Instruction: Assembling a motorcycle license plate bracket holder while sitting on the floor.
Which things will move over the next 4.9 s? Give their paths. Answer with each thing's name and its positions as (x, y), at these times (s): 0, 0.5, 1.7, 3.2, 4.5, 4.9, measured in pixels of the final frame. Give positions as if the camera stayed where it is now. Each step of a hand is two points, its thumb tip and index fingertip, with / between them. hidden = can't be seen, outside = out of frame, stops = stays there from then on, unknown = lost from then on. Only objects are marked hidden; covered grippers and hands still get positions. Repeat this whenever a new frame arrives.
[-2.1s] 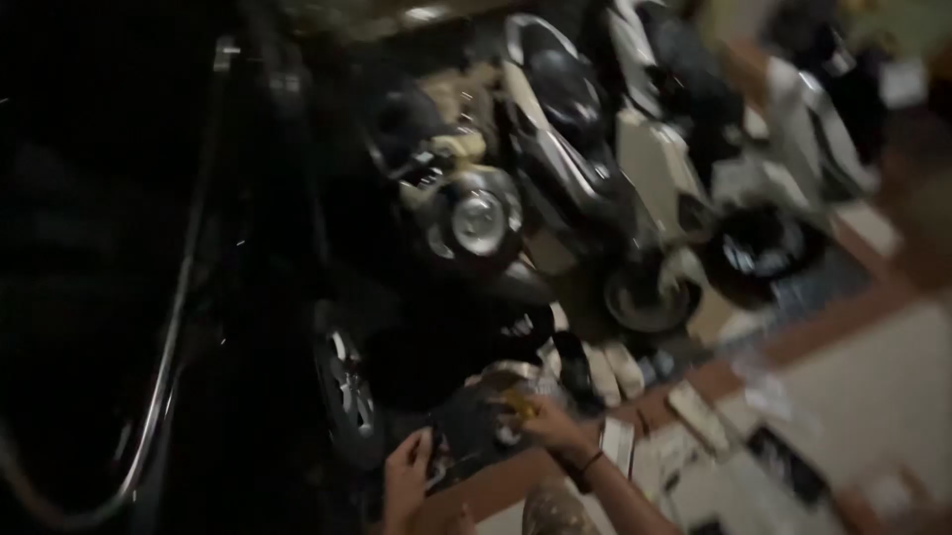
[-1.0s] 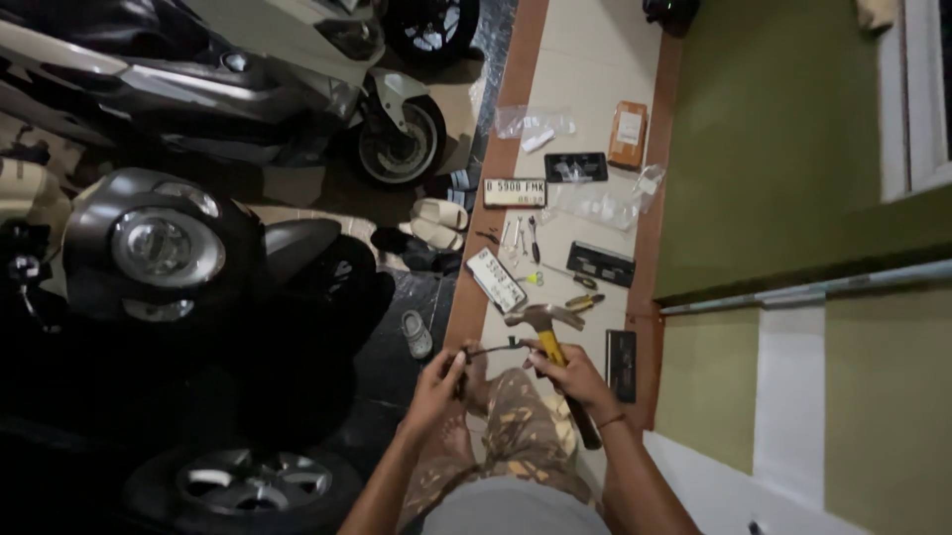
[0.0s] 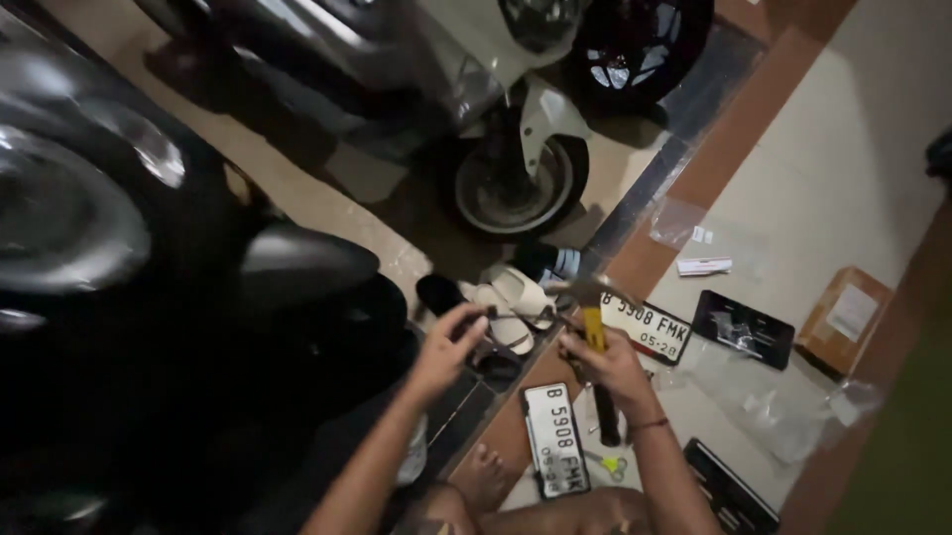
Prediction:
claw hammer with yellow and black handle: (598, 349) (581, 329) (671, 375) (664, 383) hidden (641, 383)
black metal mounting bracket: (521, 315) (524, 298) (516, 320) (503, 300) (494, 319) (492, 322)
left hand: (485, 325)/(490, 317) (491, 296)/(499, 292) (497, 318)/(495, 328) (482, 301)/(483, 316) (471, 320)/(475, 335) (470, 325)/(472, 340)
right hand: (568, 344)/(569, 352) (557, 323)/(559, 322) (657, 363)/(650, 381) (660, 390)/(661, 387) (674, 369)/(609, 341) (538, 452)/(535, 435)

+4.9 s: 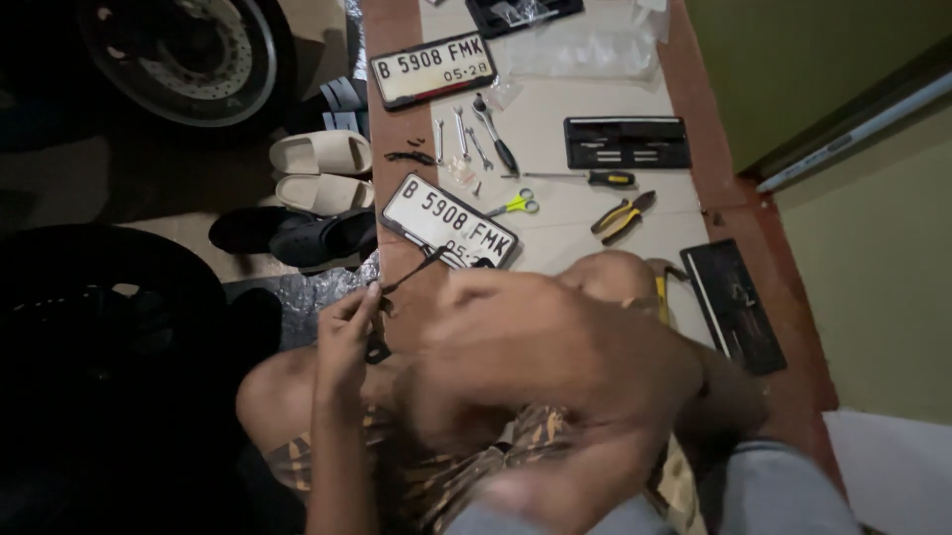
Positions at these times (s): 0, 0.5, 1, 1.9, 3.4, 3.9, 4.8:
black metal mounting bracket: (409, 273) (387, 340) (425, 281) (414, 266) (309, 211) (314, 222) (353, 226)
white license plate in black holder: (449, 226) (449, 226) (449, 226) (449, 226) (435, 223) (469, 204) (450, 244)
left hand: (374, 288)/(389, 311) (385, 300)/(394, 311) (394, 289)/(409, 314) (383, 274)/(396, 297) (288, 234)/(315, 244) (291, 243)/(310, 249) (329, 240)/(346, 252)
right hand: (491, 487)/(473, 440) (353, 442)/(340, 371) outside unknown

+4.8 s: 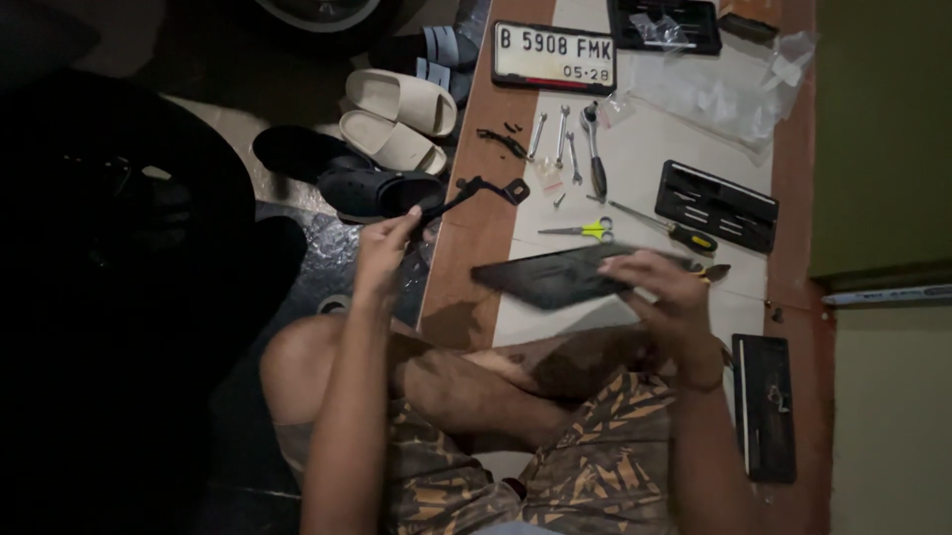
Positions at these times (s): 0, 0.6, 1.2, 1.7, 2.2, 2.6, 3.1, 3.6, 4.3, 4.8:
black metal mounting bracket: (446, 205) (487, 211) (543, 255) (548, 261) stops
white license plate in black holder: (577, 276) (556, 293) (560, 319) (566, 311) (555, 310) (554, 309) (559, 308) (563, 311) (562, 315) (557, 327)
left hand: (416, 211)/(428, 229) (458, 216)/(466, 243) (513, 267)/(520, 258) (517, 276)/(523, 266) (522, 280)/(526, 273) (525, 283)/(533, 270) (525, 283)/(537, 261) stops
right hand: (617, 286)/(611, 267) (569, 331)/(552, 310) (567, 354)/(548, 330) (568, 350)/(547, 328) (557, 346)/(535, 323) (556, 343)/(532, 319) (560, 344)/(534, 319) (564, 347)/(539, 322) (560, 362)/(541, 338) (562, 366)/(544, 345)

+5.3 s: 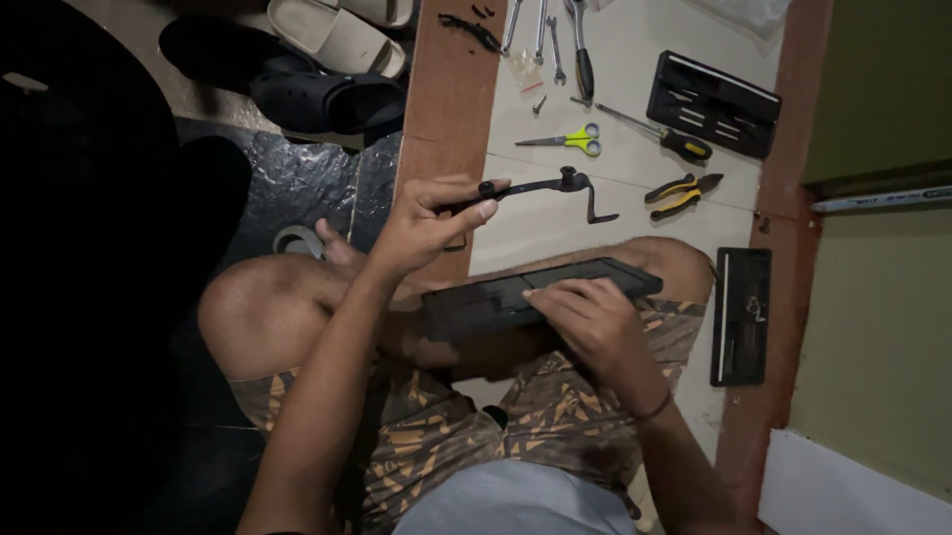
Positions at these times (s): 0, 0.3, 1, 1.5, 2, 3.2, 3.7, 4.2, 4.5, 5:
black metal mounting bracket: (528, 186) (527, 188) (523, 186) (525, 202) (531, 221) (547, 238) (546, 244) (545, 242) (544, 241) (543, 254)
white license plate in black holder: (538, 297) (539, 304) (534, 319) (536, 276) (525, 281) (554, 289) (557, 295) (562, 298) (567, 297) (567, 304)
left hand: (491, 209)/(503, 184) (491, 210)/(503, 187) (485, 210)/(497, 188) (483, 221)/(496, 201) (482, 238)/(495, 223) (500, 256)/(518, 231) (500, 261)/(518, 237) (500, 260)/(517, 236) (498, 262)/(519, 233) (491, 274)/(514, 242)
right hand: (549, 322)/(531, 293) (548, 322)/(545, 296) (626, 344)/(611, 290) (611, 306)/(608, 293) (613, 305)/(620, 294) (672, 308)/(657, 305) (664, 308)/(664, 301) (689, 307)/(673, 305) (679, 305)/(678, 304) (692, 317)/(683, 316)

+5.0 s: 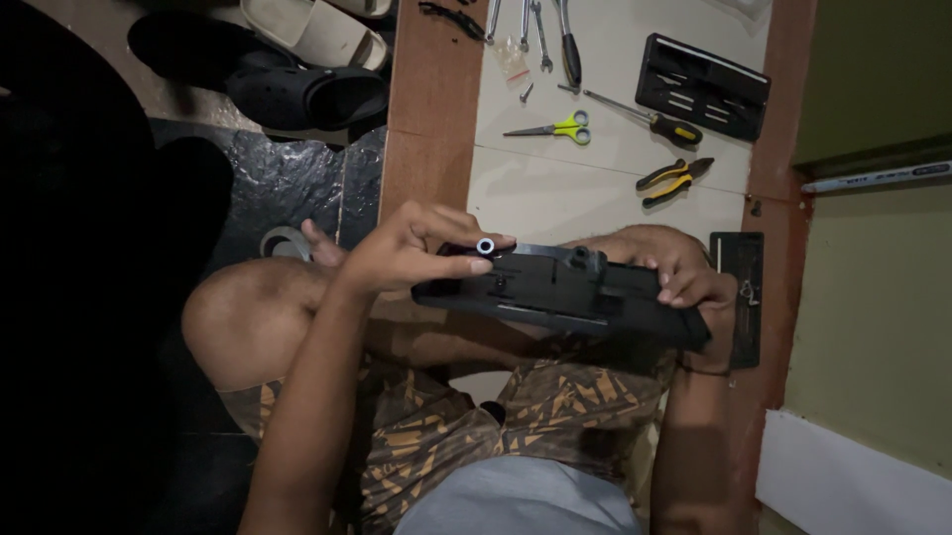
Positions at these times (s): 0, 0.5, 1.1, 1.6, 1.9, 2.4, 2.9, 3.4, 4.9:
black metal mounting bracket: (534, 251) (537, 252) (538, 252) (544, 251) (544, 263) (544, 258) (543, 259) (544, 282) (541, 290)
white license plate in black holder: (561, 299) (563, 301) (566, 300) (541, 303) (540, 305) (548, 302) stops
left hand: (481, 274)/(504, 240) (486, 277)/(508, 241) (491, 278)/(511, 242) (492, 276)/(510, 248) (493, 281)/(513, 254) (491, 286)/(516, 246) (489, 287)/(514, 249) (488, 305)/(517, 267) (483, 315)/(516, 280)
right hand: (687, 308)/(677, 307) (700, 309)/(680, 305) (689, 301)/(684, 302) (667, 302)/(658, 307) (648, 304)/(657, 314) (658, 326)/(666, 318) (657, 322)/(669, 317) (664, 325)/(673, 319) (674, 308)/(677, 312)

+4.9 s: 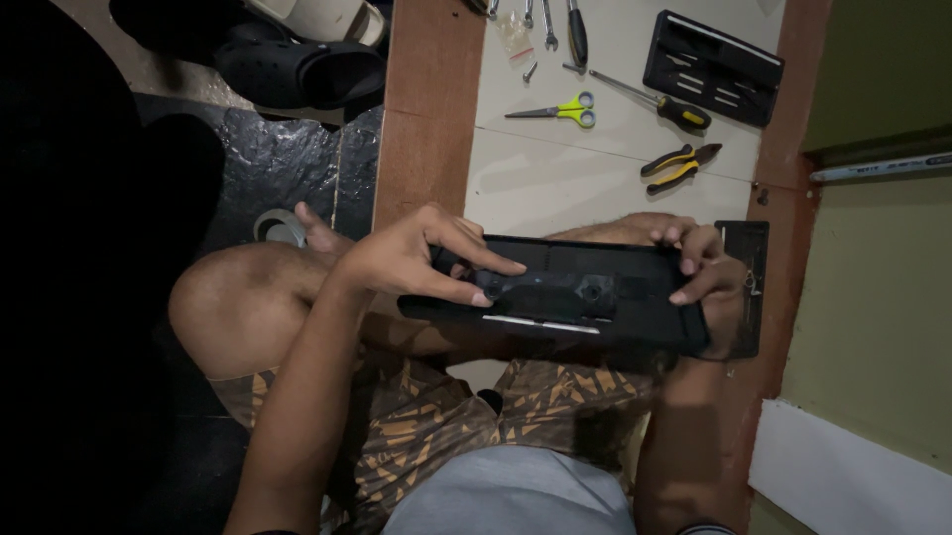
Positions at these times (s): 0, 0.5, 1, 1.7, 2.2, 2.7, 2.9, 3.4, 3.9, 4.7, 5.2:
black metal mounting bracket: (541, 282) (525, 224) (465, 144) (463, 156) (406, 127) (411, 126) (403, 123) (420, 166) (457, 170) (504, 163) (447, 178)
white license plate in black holder: (552, 294) (555, 301) (559, 325) (587, 244) (551, 154) (577, 177) (588, 221) (624, 233) (593, 221) (602, 224) (605, 230)
left hand: (481, 307)/(516, 271) (460, 263)/(480, 223) (450, 182)/(461, 145) (459, 199)/(456, 212) (431, 158)/(425, 179) (407, 135)/(402, 129) (399, 134)/(392, 96) (400, 165)/(423, 174) (484, 216)/(479, 191) (499, 187)/(493, 207) (451, 194)/(454, 205)
right hand: (679, 302)/(682, 305) (694, 322)/(698, 319) (732, 384)/(717, 353) (722, 251)/(707, 217) (644, 194)/(567, 157) (623, 203)/(592, 177) (639, 224)/(599, 200) (631, 237)/(585, 194) (605, 230)/(543, 202) (623, 246)/(568, 205) (656, 246)/(572, 206)

